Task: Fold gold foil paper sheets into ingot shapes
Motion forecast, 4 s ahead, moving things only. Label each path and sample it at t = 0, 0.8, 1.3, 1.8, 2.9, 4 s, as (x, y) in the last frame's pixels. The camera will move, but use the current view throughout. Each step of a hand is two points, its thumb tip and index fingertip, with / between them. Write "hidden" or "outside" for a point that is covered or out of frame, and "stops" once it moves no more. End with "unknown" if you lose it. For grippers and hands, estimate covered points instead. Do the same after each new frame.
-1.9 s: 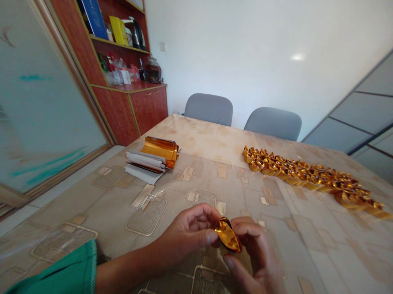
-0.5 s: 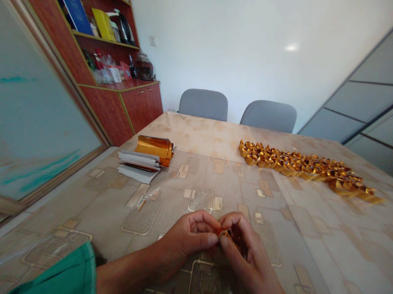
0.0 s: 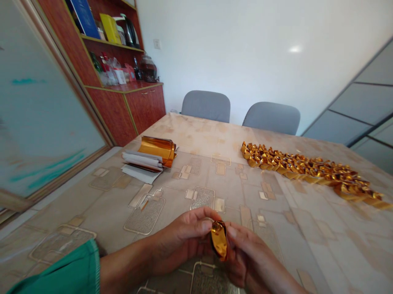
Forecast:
gold foil paper ingot: (219, 239) (219, 252) (214, 248) (217, 233) (338, 188) hidden
left hand: (214, 224)/(219, 222) (222, 240)/(217, 230) (221, 238)/(216, 232) (220, 224)/(211, 221) (193, 219)/(191, 217) (159, 162)/(160, 148)
right hand: (229, 227)/(225, 250) (228, 231)/(226, 263) (226, 232)/(234, 271) (209, 253)/(206, 225) (334, 188)/(333, 189) (248, 208)/(245, 216)

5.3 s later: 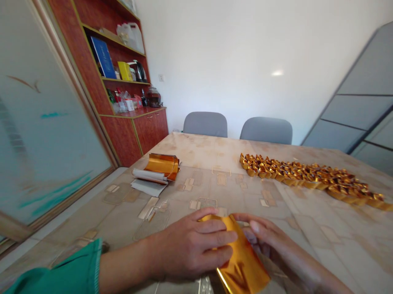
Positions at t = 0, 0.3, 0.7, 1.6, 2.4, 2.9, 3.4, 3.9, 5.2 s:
gold foil sheet with white backing: (236, 253) (239, 238) (234, 244) (229, 232) (226, 234) (226, 233) (224, 230) (227, 231) (227, 230)
left hand: (226, 261)/(231, 258) (227, 250)/(233, 214) (218, 245)/(223, 243) (207, 245)/(222, 235) (215, 267)/(223, 240) (214, 263)/(225, 244) (213, 261)/(225, 247) (215, 261)/(226, 248) (206, 262)/(213, 249)
right hand: (249, 225)/(230, 221) (250, 228)/(251, 230) (249, 249)/(245, 254) (243, 229)/(246, 238) (240, 224)/(249, 234) (240, 223)/(249, 231) (241, 232)/(232, 223) (243, 268)/(238, 244) (223, 267)/(219, 251)

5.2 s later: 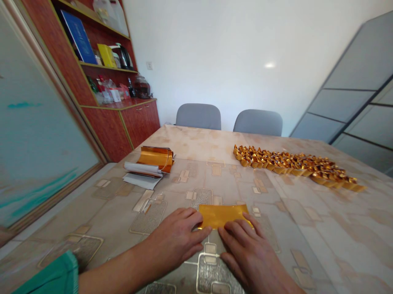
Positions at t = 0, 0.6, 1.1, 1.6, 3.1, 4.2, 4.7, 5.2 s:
gold foil sheet with white backing: (223, 216) (223, 210) (219, 210) (219, 210) (215, 208) (216, 209) stops
left hand: (203, 247)/(210, 234) (207, 225)/(207, 226) (207, 222)/(203, 226) unknown
right hand: (220, 249)/(216, 236) (216, 229)/(216, 231) (214, 228)/(215, 229) (217, 222)/(216, 229) (219, 211)/(221, 220) (222, 215)/(219, 216) (219, 215)/(216, 210) (221, 220)/(214, 209)

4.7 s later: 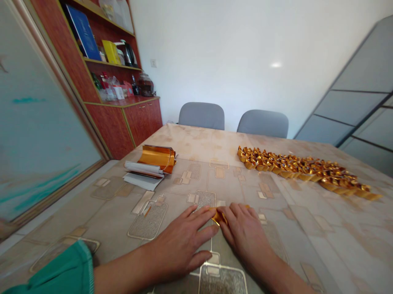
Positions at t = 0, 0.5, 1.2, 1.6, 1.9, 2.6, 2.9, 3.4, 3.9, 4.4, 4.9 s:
gold foil sheet with white backing: (219, 216) (221, 216) (217, 237) (218, 238) (218, 237) (210, 216) (207, 216) (206, 217) (211, 221) stops
left hand: (211, 258)/(222, 229) (209, 264)/(222, 226) (207, 234)/(215, 223) (207, 240)/(211, 227) (207, 239)/(210, 227) (211, 252)/(208, 242) (207, 250)/(209, 247) (203, 217)/(201, 226) (201, 246)/(200, 245) (195, 238)/(193, 241) (197, 235)/(200, 234)
right hand: (223, 220)/(220, 215) (225, 226)/(218, 214) (224, 231)/(215, 232) (220, 220)/(209, 219) (214, 217)/(206, 210) (220, 208)/(221, 210) (217, 218)/(213, 221) (216, 244)/(204, 227) (218, 237)/(218, 241) (213, 229)/(218, 237) (211, 229)/(216, 234)

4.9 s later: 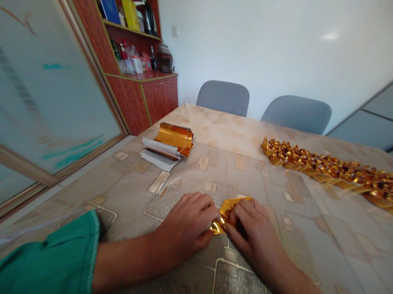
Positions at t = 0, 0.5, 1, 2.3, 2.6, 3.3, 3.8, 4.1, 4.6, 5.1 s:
gold foil sheet with white backing: (225, 215) (227, 213) (226, 215) (227, 216) (242, 218) (233, 221) stops
left hand: (212, 226)/(216, 225) (217, 241)/(227, 240) (198, 242)/(222, 239) (219, 216)/(230, 206) (233, 214)/(233, 221) unknown
right hand: (226, 222)/(232, 229) (232, 224)/(236, 227) (232, 223)/(235, 228) (241, 207)/(241, 214) (256, 224)/(258, 239) (244, 228)/(242, 235) (239, 213)/(240, 219) (240, 214)/(241, 219) (240, 213)/(242, 219) (238, 212)/(238, 215)

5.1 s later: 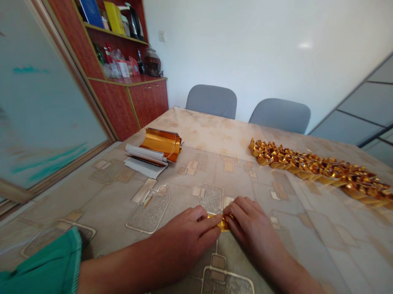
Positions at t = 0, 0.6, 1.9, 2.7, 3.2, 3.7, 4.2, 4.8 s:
gold foil sheet with white backing: (221, 222) (217, 220) (226, 219) (238, 224) (227, 206) (222, 202) (224, 213) (226, 219)
left hand: (212, 240)/(225, 237) (201, 247)/(223, 233) (226, 220)/(217, 227) (233, 226)/(224, 228) (230, 215)/(219, 217) (225, 207)/(215, 211) (226, 211)/(215, 216) (226, 216)/(218, 211)
right hand: (227, 215)/(227, 219) (222, 221)/(224, 218) (228, 218)/(231, 227) (245, 213)/(246, 213) (234, 223)/(227, 222) (221, 233)/(222, 227) (231, 215)/(232, 231) (235, 232)/(223, 226)

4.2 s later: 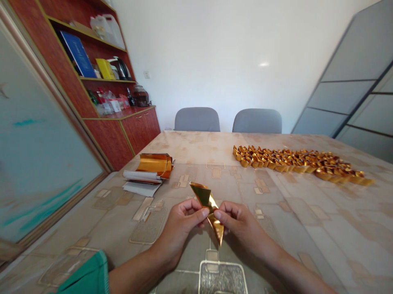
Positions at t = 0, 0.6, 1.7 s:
left hand: (210, 209)/(204, 215) (210, 212)/(206, 211) (213, 214)/(211, 208)
right hand: (215, 211)/(220, 225) (219, 223)/(207, 219) (216, 213)/(222, 224)

